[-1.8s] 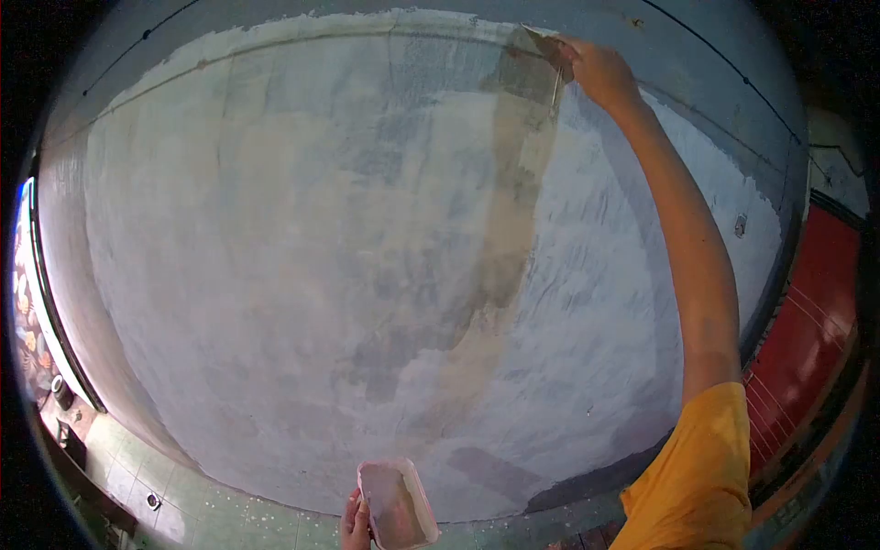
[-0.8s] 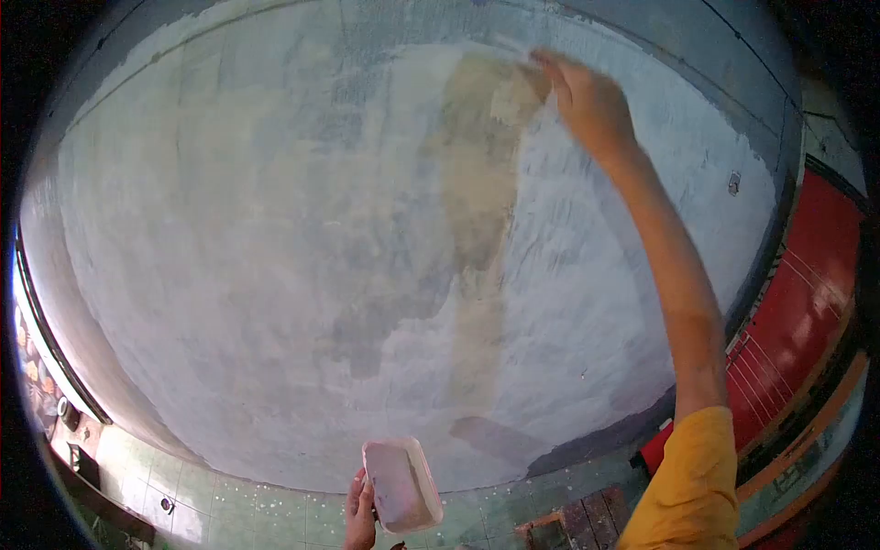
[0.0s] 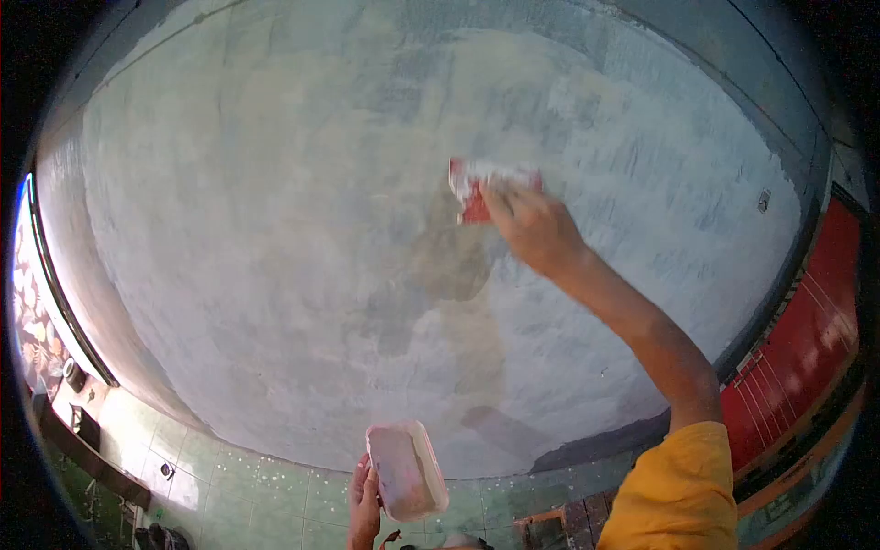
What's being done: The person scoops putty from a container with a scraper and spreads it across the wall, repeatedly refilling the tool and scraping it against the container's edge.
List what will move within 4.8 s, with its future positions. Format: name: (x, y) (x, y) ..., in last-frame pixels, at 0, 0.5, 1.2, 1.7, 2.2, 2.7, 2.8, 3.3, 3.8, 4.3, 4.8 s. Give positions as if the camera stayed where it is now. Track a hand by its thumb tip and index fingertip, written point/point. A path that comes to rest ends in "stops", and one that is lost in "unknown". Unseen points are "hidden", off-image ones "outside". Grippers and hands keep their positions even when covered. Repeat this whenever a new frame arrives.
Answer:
pink plastic putty container: (406, 469) (406, 466) (407, 464) (404, 470) (421, 474) (473, 497) (480, 501) (505, 513) (508, 515) (499, 508) (483, 493)
red putty scraper: (484, 190) (563, 139) (514, 257) (477, 253) (466, 446) (521, 480) (521, 483) (531, 468) (566, 468) (549, 476) (530, 491)
left hand: (370, 470)/(370, 454) (369, 465)/(369, 452) (371, 463)/(372, 449) (370, 465)/(369, 450) (388, 473)/(380, 456) (436, 501)/(429, 488) (445, 506)/(436, 494) (475, 515)/(459, 496) (506, 499)/(469, 483) (517, 474)/(488, 458) (502, 458)/(478, 455)
right hand: (496, 202)/(486, 186) (572, 161)/(564, 133) (532, 271)/(520, 251) (493, 272)/(480, 247) (483, 434)/(475, 437) (519, 495)/(513, 488) (517, 503)/(515, 487) (539, 477)/(539, 467) (576, 461)/(575, 443) (558, 464)/(551, 450) (534, 480)/(527, 478)

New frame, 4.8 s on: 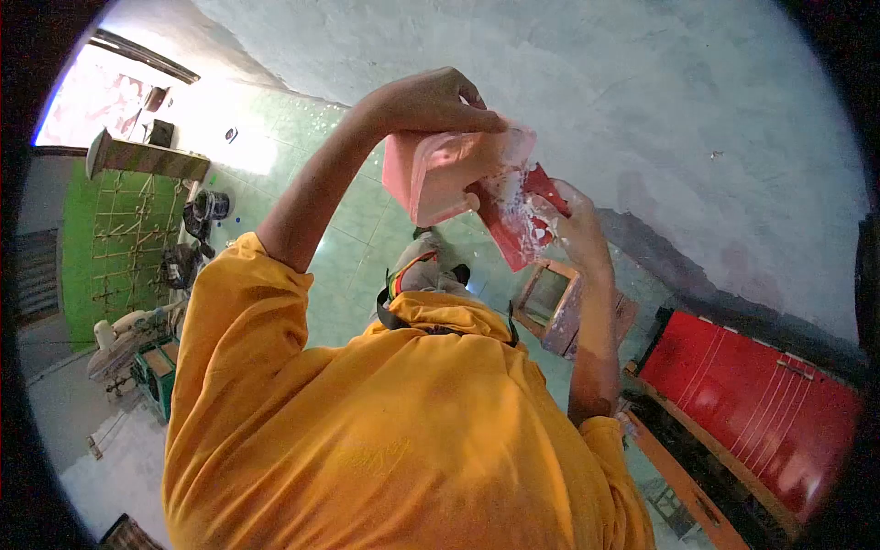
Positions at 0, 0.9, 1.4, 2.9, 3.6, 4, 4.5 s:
pink plastic putty container: (447, 168) (413, 88) (418, 59) (421, 74) (426, 90) stops
red putty scraper: (520, 213) (622, 3) hidden hidden outside outside outside
left hand: (495, 130)/(476, 115) (375, 55)/(399, 61) (367, 32)/(400, 39) (381, 45)/(409, 55) (390, 62)/(411, 70) stops
right hand: (532, 199)/(530, 193) (653, 11)/(648, 0) unknown

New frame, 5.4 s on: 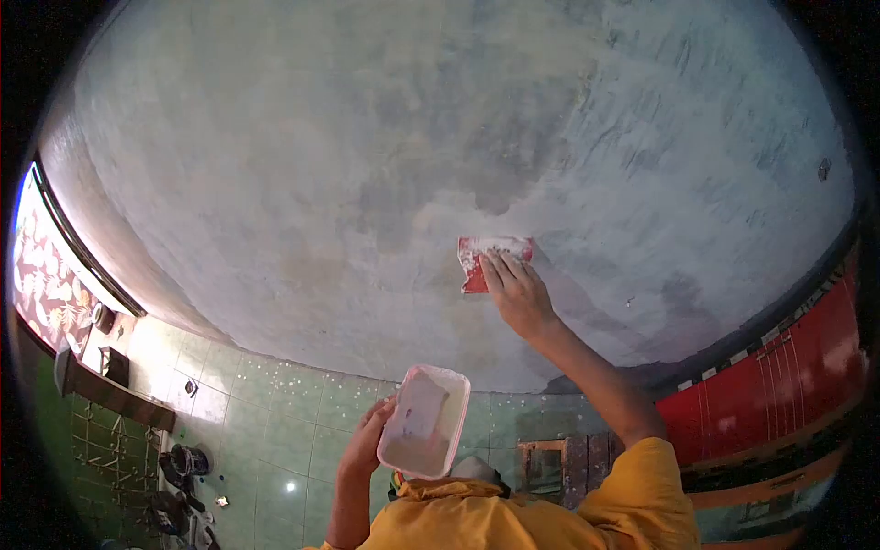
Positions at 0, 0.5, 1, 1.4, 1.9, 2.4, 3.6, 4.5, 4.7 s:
pink plastic putty container: (424, 421) (424, 421) (427, 399) (461, 387) (500, 406) (494, 408) (481, 430) (439, 401) (435, 396)
red putty scraper: (488, 260) (484, 282) (498, 304) (526, 374) (526, 402) (507, 425) (513, 423) hidden outside
left hand: (387, 405)/(401, 396) (386, 407)/(399, 399) (388, 395)/(390, 378) (435, 397)/(412, 370) (486, 422)/(462, 401) (474, 438)/(465, 415) (460, 435)/(449, 417) (404, 423)/(393, 398) (389, 411)/(394, 391)
right hand: (498, 279)/(485, 257) (490, 298)/(481, 273) (524, 293)/(511, 293) (537, 377)/(540, 359) (533, 408)/(534, 392) (511, 429)/(512, 407) (528, 407)/(521, 405) unknown

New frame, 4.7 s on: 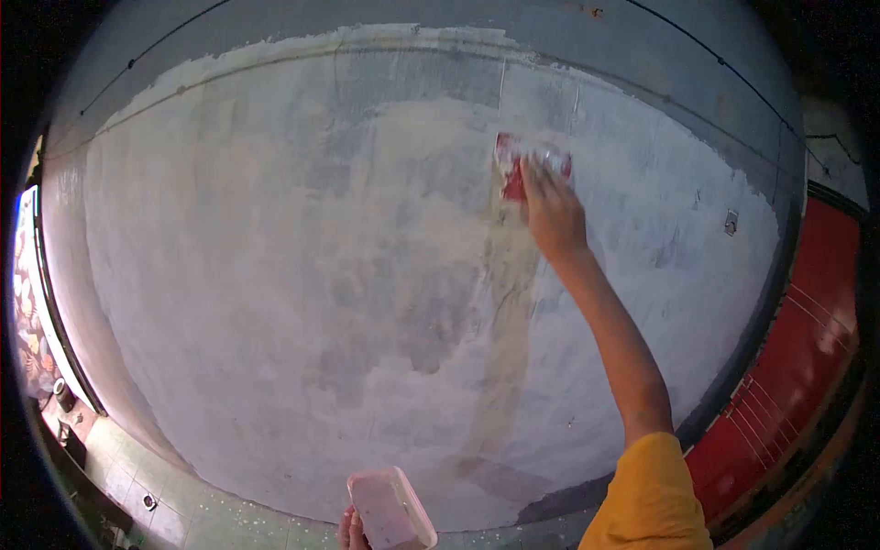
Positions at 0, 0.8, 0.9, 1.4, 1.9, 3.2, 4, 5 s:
pink plastic putty container: (390, 509) (389, 508) (388, 506) (394, 508) (414, 505) (422, 508) (424, 497) (426, 505)
red putty scraper: (525, 164) (545, 94) (561, 80) (573, 95) (550, 168) (523, 80) (543, 161) (578, 105)
left hand: (350, 518)/(355, 506) (360, 527)/(354, 508) (363, 525)/(354, 506) (361, 515)/(357, 501) (382, 520)/(375, 504) (392, 522)/(385, 507) (394, 517)/(385, 500) (395, 522)/(390, 507)
right hand: (535, 187)/(530, 159) (566, 111)/(553, 89) (581, 95)/(573, 78) (587, 112)/(576, 86) (565, 183)/(557, 163) (540, 92)/(528, 74) (559, 183)/(544, 158) (591, 119)/(584, 102)

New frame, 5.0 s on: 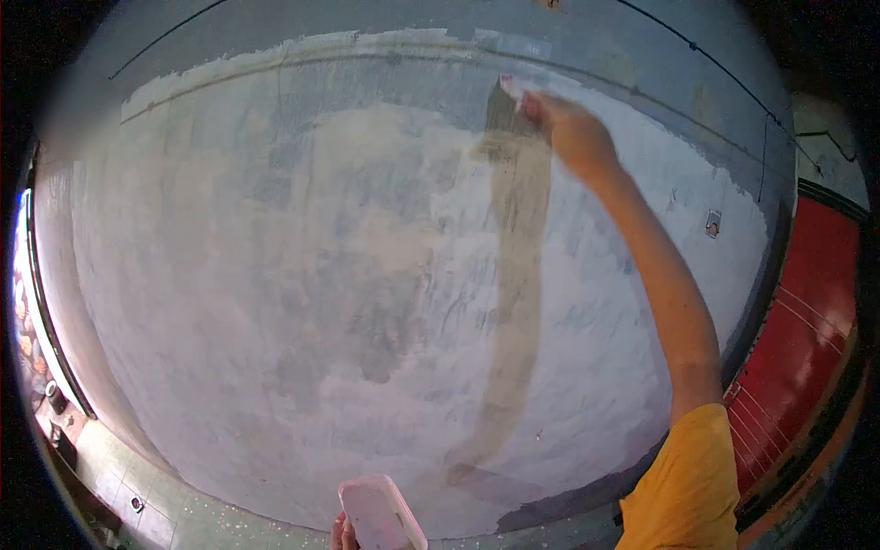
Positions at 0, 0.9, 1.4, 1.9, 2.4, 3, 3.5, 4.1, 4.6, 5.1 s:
pink plastic putty container: (382, 514) (386, 529) (377, 535) (361, 533) (353, 532) (351, 529) (349, 529) (347, 532) (350, 523) (358, 523)
red putty scraper: (525, 99) (507, 146) (475, 237) (442, 328) (451, 346) (411, 338) (417, 348) (419, 361) (434, 309) (476, 211)
left hand: (350, 529)/(348, 514) (358, 541)/(348, 523) (336, 533)/(343, 523) (320, 534)/(325, 523) (316, 529)/(324, 520) (314, 527)/(323, 518) (314, 527)/(320, 517) (308, 529)/(313, 520) (311, 521)/(320, 512) (325, 534)/(320, 516)
right hand: (540, 112)/(533, 95) (516, 153)/(503, 140) (494, 252)/(481, 229) (469, 340)/(454, 320) (479, 342)/(461, 325) (441, 352)/(424, 329) (449, 345)/(431, 330) (449, 374)/(433, 353) (459, 323)/(443, 302) (502, 234)/(491, 208)

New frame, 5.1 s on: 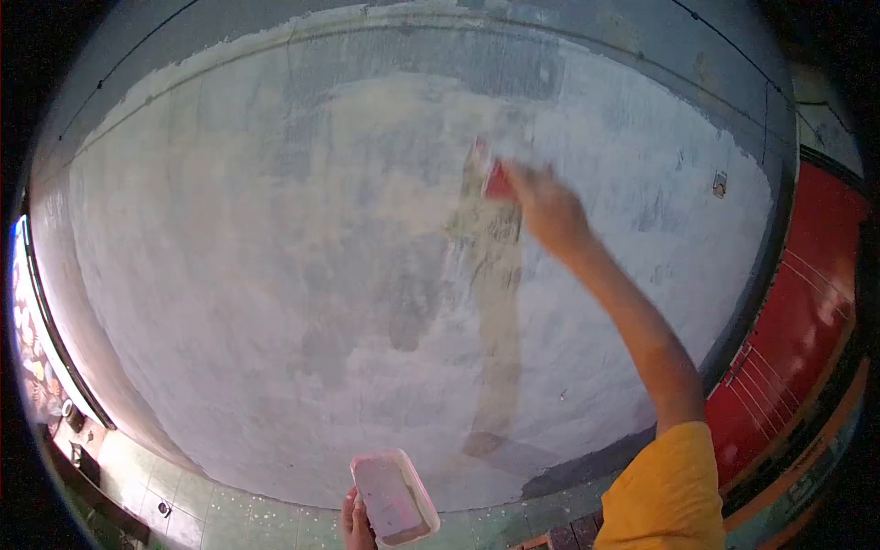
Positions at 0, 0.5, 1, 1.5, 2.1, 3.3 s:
pink plastic putty container: (395, 496) (417, 504) (439, 498) (477, 512) (537, 542) outside
red putty scraper: (499, 172) (493, 141) (486, 452) (522, 492) (579, 537) outside
left hand: (363, 512)/(356, 494) (376, 518)/(374, 502) (411, 508)/(394, 491) (460, 522)/(437, 505) (518, 543)/(505, 528) outside
right hand: (527, 193)/(513, 168) (522, 155)/(510, 139) (498, 443)/(494, 442) (530, 492)/(533, 482) (582, 541)/(586, 534) outside

